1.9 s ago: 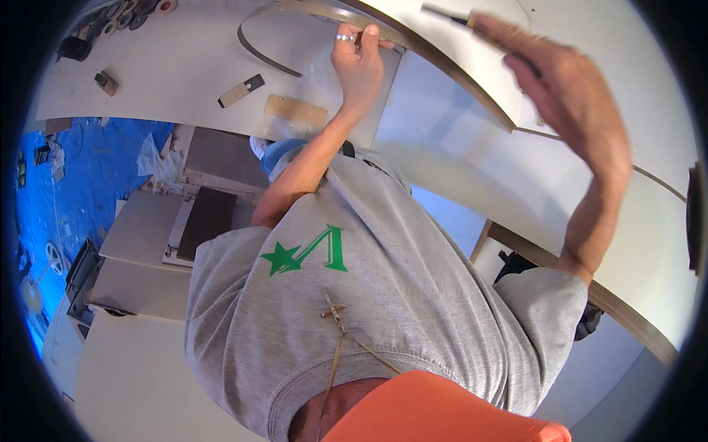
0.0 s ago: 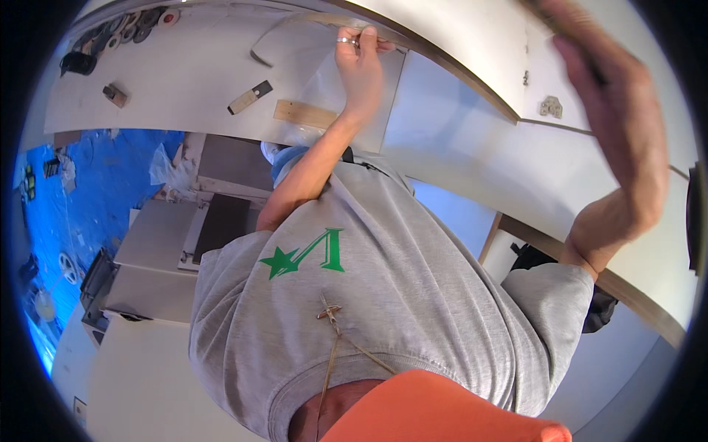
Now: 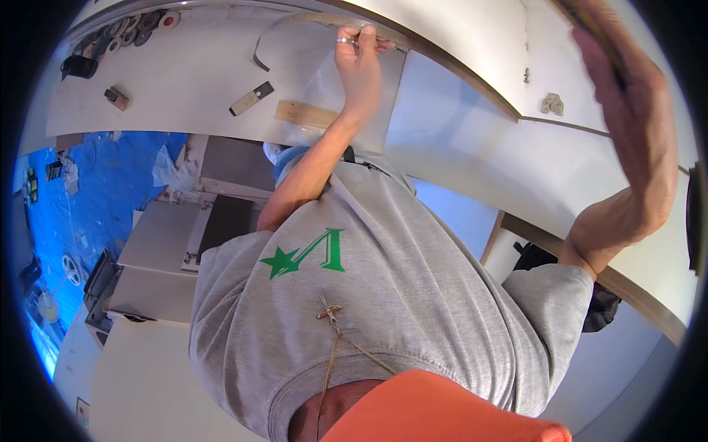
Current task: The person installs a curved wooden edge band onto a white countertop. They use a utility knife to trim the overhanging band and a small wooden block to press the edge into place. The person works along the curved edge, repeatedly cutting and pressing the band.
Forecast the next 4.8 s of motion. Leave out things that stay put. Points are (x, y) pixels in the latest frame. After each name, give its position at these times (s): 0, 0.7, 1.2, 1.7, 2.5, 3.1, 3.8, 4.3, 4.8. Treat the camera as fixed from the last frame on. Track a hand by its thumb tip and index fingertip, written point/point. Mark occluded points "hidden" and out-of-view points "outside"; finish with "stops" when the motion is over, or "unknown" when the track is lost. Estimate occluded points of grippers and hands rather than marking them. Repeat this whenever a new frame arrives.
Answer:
yellow and black utility knife: (584, 22) (522, 52) (488, 29) (488, 27) (488, 27) (494, 29) (498, 24) (512, 16) (518, 5)
curved wood-grain edge band strip: (323, 18) (334, 28) (321, 21) (314, 16) (322, 15) (314, 17) (333, 19) stops
left hand: (365, 28)/(371, 35) (402, 73)/(411, 57) (390, 44)/(391, 35) (375, 29)/(376, 26) (376, 33)/(382, 25) (382, 35)/(386, 30) (44, 169)/(37, 159) unknown
right hand: (559, 42)/outside (516, 66)/(524, 44) (497, 25)/(490, 11) (493, 24)/(493, 7) (493, 25)/(490, 8) (499, 26)/(495, 11) (500, 20)/(491, 14) (512, 25)/(505, 8) (511, 22)/(502, 10)

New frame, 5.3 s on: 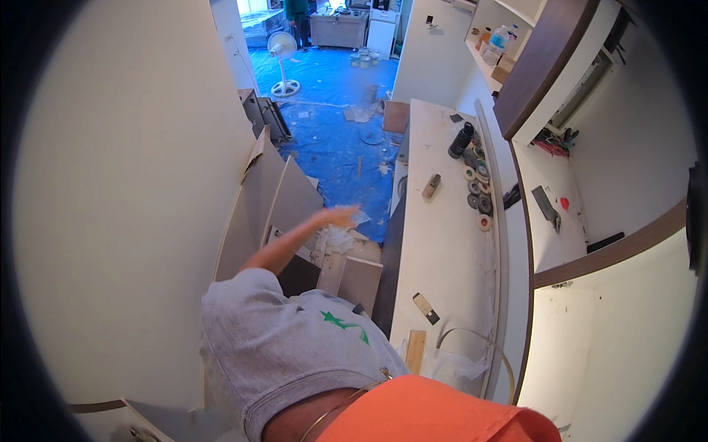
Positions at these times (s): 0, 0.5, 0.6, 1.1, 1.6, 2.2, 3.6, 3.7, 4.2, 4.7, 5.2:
yellow and black utility knife: (558, 432) (556, 433) (553, 435) (556, 436) (553, 437) (549, 439) (543, 439) (542, 439) (536, 438) stops
left hand: (356, 227)/(360, 208) (341, 136)/(338, 113) (350, 91)/(338, 66) (362, 194)/(367, 170) (363, 310)/(371, 295) (347, 304)/(348, 299) (337, 298)/(337, 299) (336, 299)/(335, 301) (341, 309)/(339, 310) (356, 308)/(359, 305) (359, 329)/(359, 326)
right hand: (548, 432)/(553, 426) (545, 431)/(550, 426) (543, 430)/(548, 425) (543, 428)/(547, 423) (543, 422)/(547, 417) (541, 421)/(543, 415) (540, 431)/(542, 423) stops

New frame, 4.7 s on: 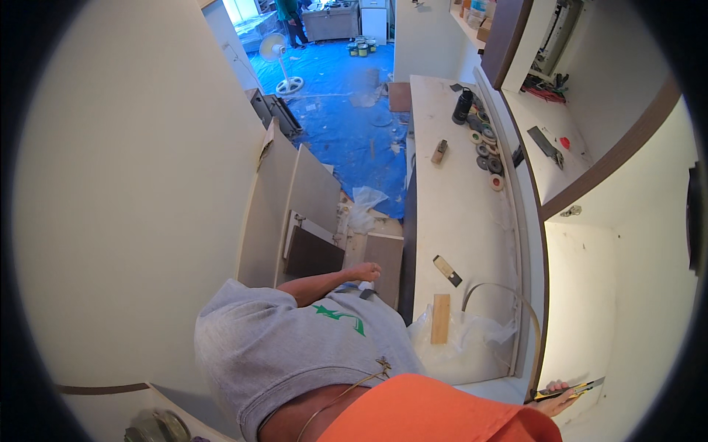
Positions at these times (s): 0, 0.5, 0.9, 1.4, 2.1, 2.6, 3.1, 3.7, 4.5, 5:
yellow and black utility knife: (569, 392) (570, 388) (569, 387) (569, 387) (568, 386) (563, 388) (558, 401) (546, 399) outside outside
small wooden block: (440, 318) (440, 318) (440, 318) (440, 318) (440, 318) (440, 318) (440, 318) (437, 321) (484, 411) (485, 432)
left hand: (377, 274)/(380, 272) (382, 295)/(382, 294) (377, 115)/(378, 109) (436, 264)/(441, 254) (495, 364)/(502, 356) (511, 371)/(525, 363) (421, 327)/(433, 326) (425, 313)/(441, 318) (497, 400)/(479, 418) (501, 418)/(488, 441)
right hand: (575, 388)/(574, 386) (574, 385)/(579, 383) (574, 385)/(580, 382) (574, 384)/(579, 381) (572, 385)/(578, 378) (573, 384)/(575, 378) (567, 398)/(573, 395) (572, 399)/(578, 397) (474, 440)/outside outside

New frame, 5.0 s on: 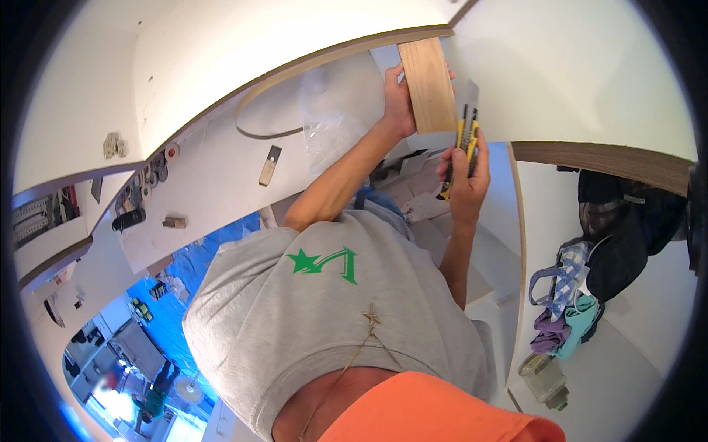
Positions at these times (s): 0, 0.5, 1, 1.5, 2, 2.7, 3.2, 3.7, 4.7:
yellow and black utility knife: (464, 141) (417, 82) (429, 72) (435, 54) (379, 42) (336, 42) (344, 39) (352, 37) (378, 34)
small wooden block: (427, 86) (328, 87) (309, 80) (329, 73) (317, 73) (311, 75) stops
left hand: (404, 63)/(444, 65) (339, 92)/(344, 68) (352, 80)/(356, 59) (298, 75)/(326, 48) (294, 62)/(328, 36) (292, 62)/(322, 41) (291, 63)/(324, 38) (293, 63)/(330, 36) (292, 64)/(332, 37)
right hand: (458, 152)/(472, 129) (408, 94)/(428, 66) (417, 67)/(429, 66) (421, 50)/(431, 47) (392, 54)/(390, 41) (346, 46)/(338, 33) (352, 42)/(353, 30) (359, 43)/(360, 30) (385, 40)/(382, 27)

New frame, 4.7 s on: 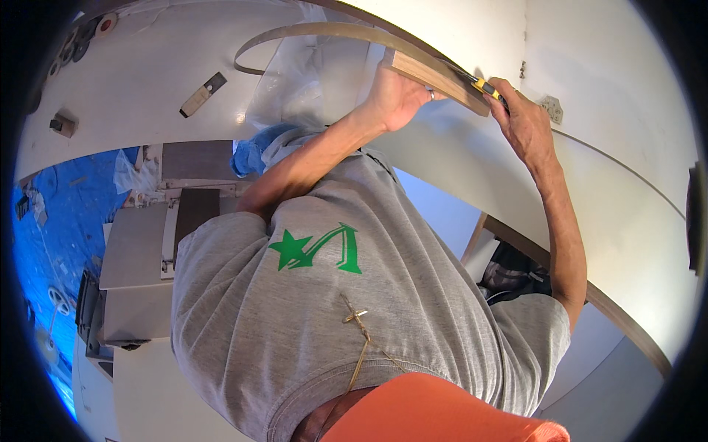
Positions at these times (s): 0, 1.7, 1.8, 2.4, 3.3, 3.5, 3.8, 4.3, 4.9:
yellow and black utility knife: (483, 87) (507, 115) (508, 112) (483, 84) (485, 86) (496, 100) (503, 106) (482, 89) (476, 78)
left hand: (399, 33)/(446, 47) (422, 53)/(440, 53) (423, 53)/(441, 52) (392, 33)/(442, 45) (410, 45)/(436, 50) (411, 44)/(436, 50) (394, 36)/(438, 41) (390, 32)/(438, 42) (394, 34)/(432, 39)
right hand: (487, 99)/(491, 86) (508, 123)/(513, 116) (510, 124)/(514, 117) (486, 96)/(491, 85) (491, 99)/(499, 93) (498, 109)/(505, 103) (504, 115)/(511, 110) (489, 102)/(495, 91) (482, 91)/(490, 83)

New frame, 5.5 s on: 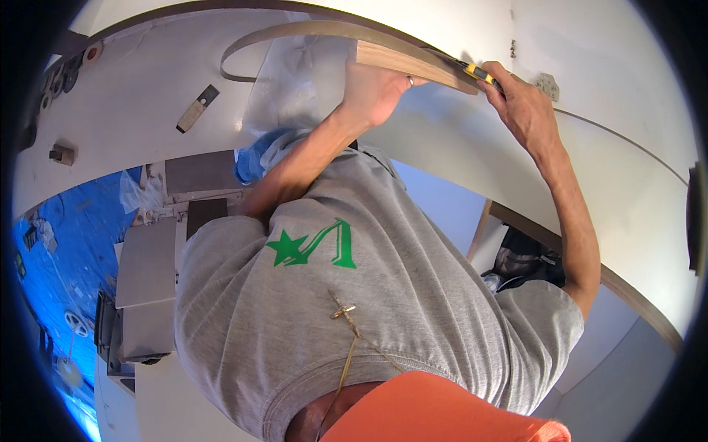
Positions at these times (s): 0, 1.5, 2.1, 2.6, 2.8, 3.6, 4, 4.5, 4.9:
yellow and black utility knife: (478, 73) (491, 87) (495, 95) (491, 90) (464, 66) (461, 65) (468, 72) (482, 80) (502, 94)
left hand: (367, 28)/(417, 29) (380, 32)/(410, 37) (377, 36)/(408, 43) (376, 29)/(411, 35) (366, 28)/(412, 33) (366, 29)/(406, 32) (370, 31)/(406, 34) (372, 36)/(402, 36) (399, 51)/(401, 36)
right hand: (482, 84)/(488, 75) (493, 97)/(496, 86) (497, 105)/(500, 94) (496, 99)/(500, 87) (469, 78)/(475, 66) (468, 76)/(472, 66) (477, 85)/(479, 70) (487, 91)/(491, 81) (505, 104)/(510, 94)

